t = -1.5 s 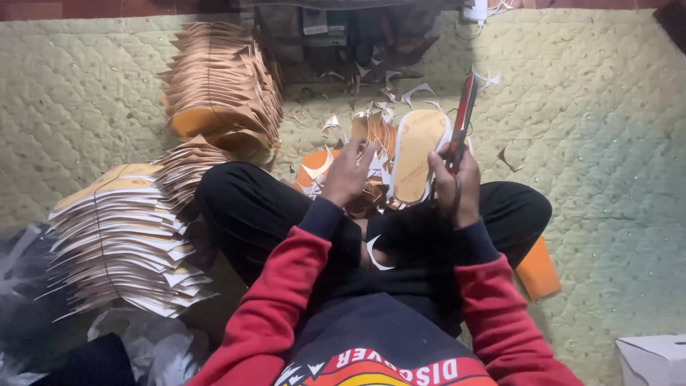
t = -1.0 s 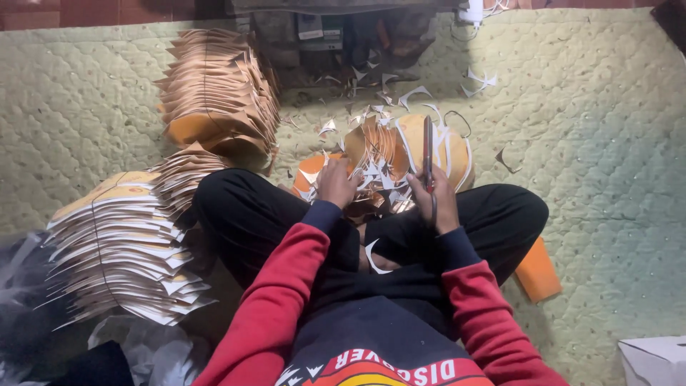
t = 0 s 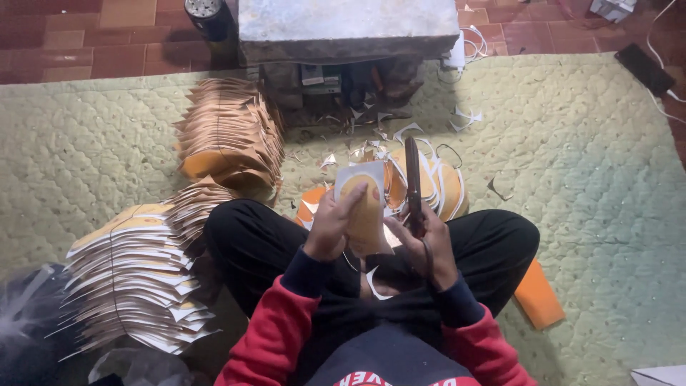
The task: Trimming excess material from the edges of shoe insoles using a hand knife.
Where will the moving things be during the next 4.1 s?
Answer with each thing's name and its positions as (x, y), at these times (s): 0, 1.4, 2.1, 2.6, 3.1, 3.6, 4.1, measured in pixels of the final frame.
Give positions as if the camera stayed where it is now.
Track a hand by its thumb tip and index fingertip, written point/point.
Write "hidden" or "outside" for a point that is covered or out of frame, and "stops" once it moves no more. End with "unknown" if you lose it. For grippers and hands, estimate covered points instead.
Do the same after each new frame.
large scissors: (415, 198) (427, 194) (415, 177) (417, 188) (435, 171) (436, 165) (441, 170)
tan insole with white edge: (363, 208) (363, 201) (355, 158) (353, 159) (388, 196) (380, 197) (364, 193)
left hand: (369, 183)/(370, 189) (370, 173)/(380, 169) (375, 154)/(367, 151) (377, 160)/(376, 157) (423, 234)/(422, 212) (390, 181)/(401, 185) (374, 168)/(378, 173)
right hand: (384, 222)/(400, 220) (437, 210)/(427, 233) (413, 203)/(394, 215) (424, 210)/(421, 246) (425, 207)/(418, 224) (410, 192)/(405, 198) (420, 194)/(417, 201)

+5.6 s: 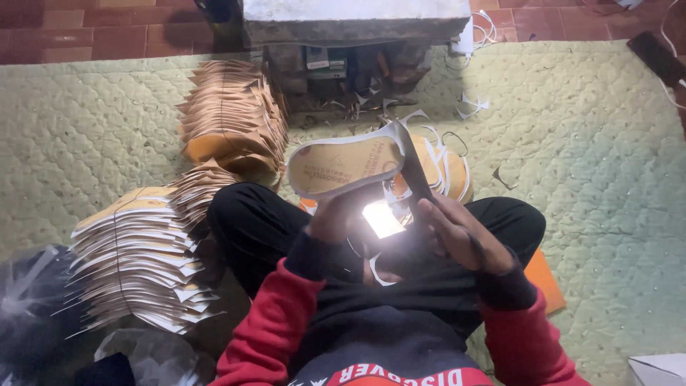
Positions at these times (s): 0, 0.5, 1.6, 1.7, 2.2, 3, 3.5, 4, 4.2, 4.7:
large scissors: (415, 177) (403, 167) (434, 147) (432, 147) (439, 180) (427, 175) (415, 180) (411, 176) (418, 174) (423, 174)
tan insole with white edge: (345, 164) (344, 159) (380, 161) (382, 163) (431, 173) stops
tan insole with white edge: hidden hidden hidden hidden (365, 191) (397, 185) (379, 172) (375, 169) (377, 176) (354, 169)
left hand: (377, 187)/(401, 192) (376, 145)/(364, 144) (416, 190)/(412, 179) (420, 194)/(410, 181) (367, 209)/(351, 197) (381, 168)/(371, 178) (383, 150)/(382, 154) (386, 149)/(385, 152) (390, 159)/(392, 157) (357, 155)/(397, 156)
right hand: (425, 196)/(424, 228) (401, 186)/(382, 204) (414, 185)/(412, 180) (408, 180)/(411, 178) (419, 190)/(429, 185) (400, 200)/(411, 191) (407, 210)/(394, 201) (415, 194)/(405, 216) (424, 196)/(414, 220) (431, 194)/(419, 216)

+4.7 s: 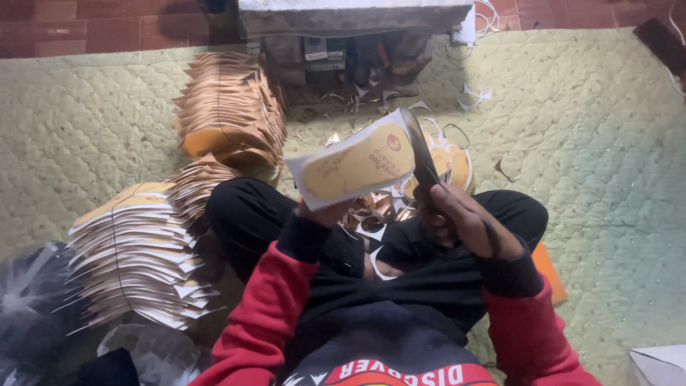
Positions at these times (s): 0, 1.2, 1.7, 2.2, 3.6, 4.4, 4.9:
large scissors: (424, 166) (418, 171) (428, 153) (407, 172) (429, 168) (401, 174) (442, 162)
tan insole with white edge: (354, 162) (361, 141) (373, 150) (375, 181) (363, 114) (346, 143) (391, 168)
left hand: (357, 147)/(397, 148) (383, 143)/(380, 138) (395, 165)/(395, 156) (371, 137)/(374, 139) (352, 135)/(335, 127) (389, 151)/(380, 147) (417, 201)/(413, 184)
right hand: (433, 187)/(421, 209) (424, 197)/(413, 224) (429, 176)/(426, 213) (404, 206)/(397, 197) (427, 183)/(422, 205) (392, 199)/(380, 200) (419, 183)/(419, 189)

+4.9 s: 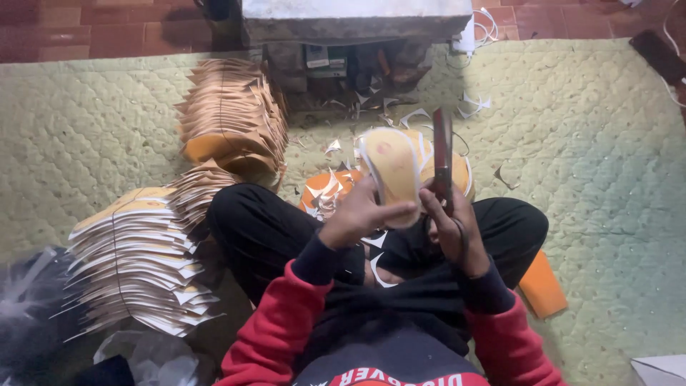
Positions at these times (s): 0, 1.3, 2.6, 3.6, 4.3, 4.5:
large scissors: (443, 169) (420, 174) (412, 174) (418, 184) (419, 175) (422, 175)
tan insole with white edge: hidden (389, 185) (378, 184) (356, 156) (362, 149) (363, 148)
left hand: (418, 207)/(414, 190) (394, 218)/(392, 192) (392, 154)/(389, 159) (396, 191)/(393, 161) (371, 147)/(373, 142) (374, 151)/(376, 146)
right hand: (420, 190)/(420, 196) (400, 194)/(406, 193) (412, 195)/(401, 216) (414, 212)/(419, 234) (425, 198)/(405, 231) (429, 194)/(425, 234)

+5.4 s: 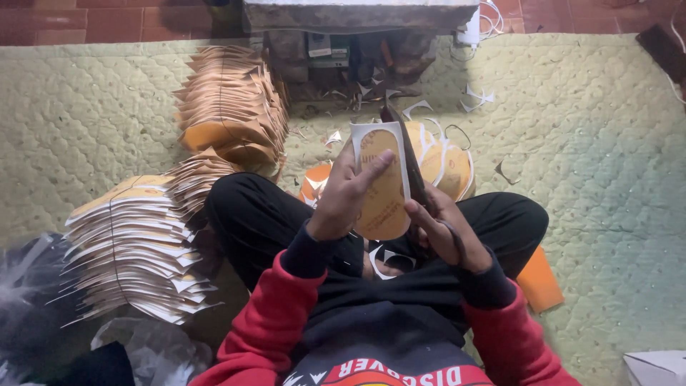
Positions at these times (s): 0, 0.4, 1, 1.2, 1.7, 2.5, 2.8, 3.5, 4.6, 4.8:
large scissors: (412, 169) (417, 168) (438, 164) (427, 164) (399, 181) (416, 182) (429, 163) (412, 183) (427, 162) (441, 152)
tan insole with white edge: (381, 180) (381, 188) (376, 184) (334, 97) (339, 139) (357, 143) (374, 150) (368, 149) (388, 156) (398, 168)
left hand: (394, 150)/(393, 146) (394, 166)/(397, 154) (395, 180)/(396, 161) (346, 133)/(327, 123) (382, 147)/(363, 139) (389, 148)/(378, 147) (408, 160)/(396, 163) (373, 151)/(371, 140) (394, 156)/(394, 150) (405, 170)/(396, 169)
right hand: (405, 199)/(395, 198) (414, 203)/(403, 218) (442, 182)/(452, 226) (428, 185)/(417, 205) (383, 215)/(376, 200) (423, 210)/(427, 244) (421, 196)/(425, 224) (407, 222)/(409, 231) (419, 186)/(406, 224) (410, 177)/(416, 174)

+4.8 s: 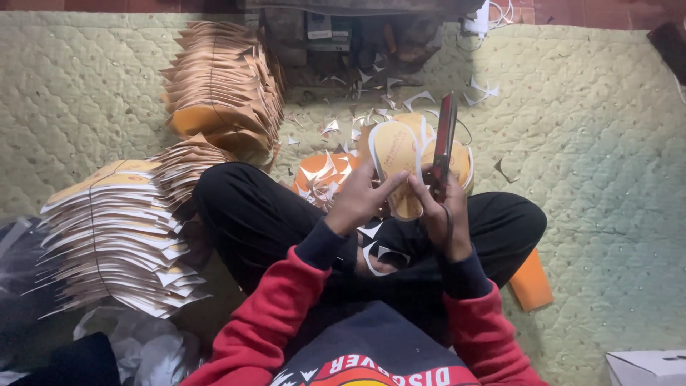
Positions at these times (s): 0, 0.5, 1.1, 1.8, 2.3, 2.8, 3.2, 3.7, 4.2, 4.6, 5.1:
large scissors: (443, 152) (451, 166) (429, 175) (409, 183) (425, 171) (430, 173) (426, 170) (424, 171) (416, 172) (424, 168) (429, 172)
tan insole with white edge: (397, 167) (427, 164) (427, 164) (427, 164) hidden hidden hidden hidden hidden hidden hidden
tan insole with white edge: hidden (361, 156) (397, 170) (370, 167) (383, 171) (383, 179) (377, 184) (360, 182) (349, 143) (357, 139) (368, 134)
left hand: (405, 170)/(395, 168) (364, 185)/(357, 181) (397, 205)/(390, 186) (384, 146)/(381, 151) (399, 152)/(394, 155) (403, 160)/(401, 163) (399, 174)/(397, 175) (342, 163)/(368, 155) (392, 166)/(370, 134) (390, 148)/(381, 131) (394, 151)/(391, 136)
right hand: (410, 177)/(416, 174) (430, 175)/(442, 165) (406, 193)/(407, 199) (395, 215)/(382, 205) (419, 200)/(399, 213) (445, 203)/(398, 199) (429, 208)/(400, 195) (427, 193)/(414, 221) (412, 195)/(394, 211) (433, 199)/(398, 208) (434, 200)/(427, 230)

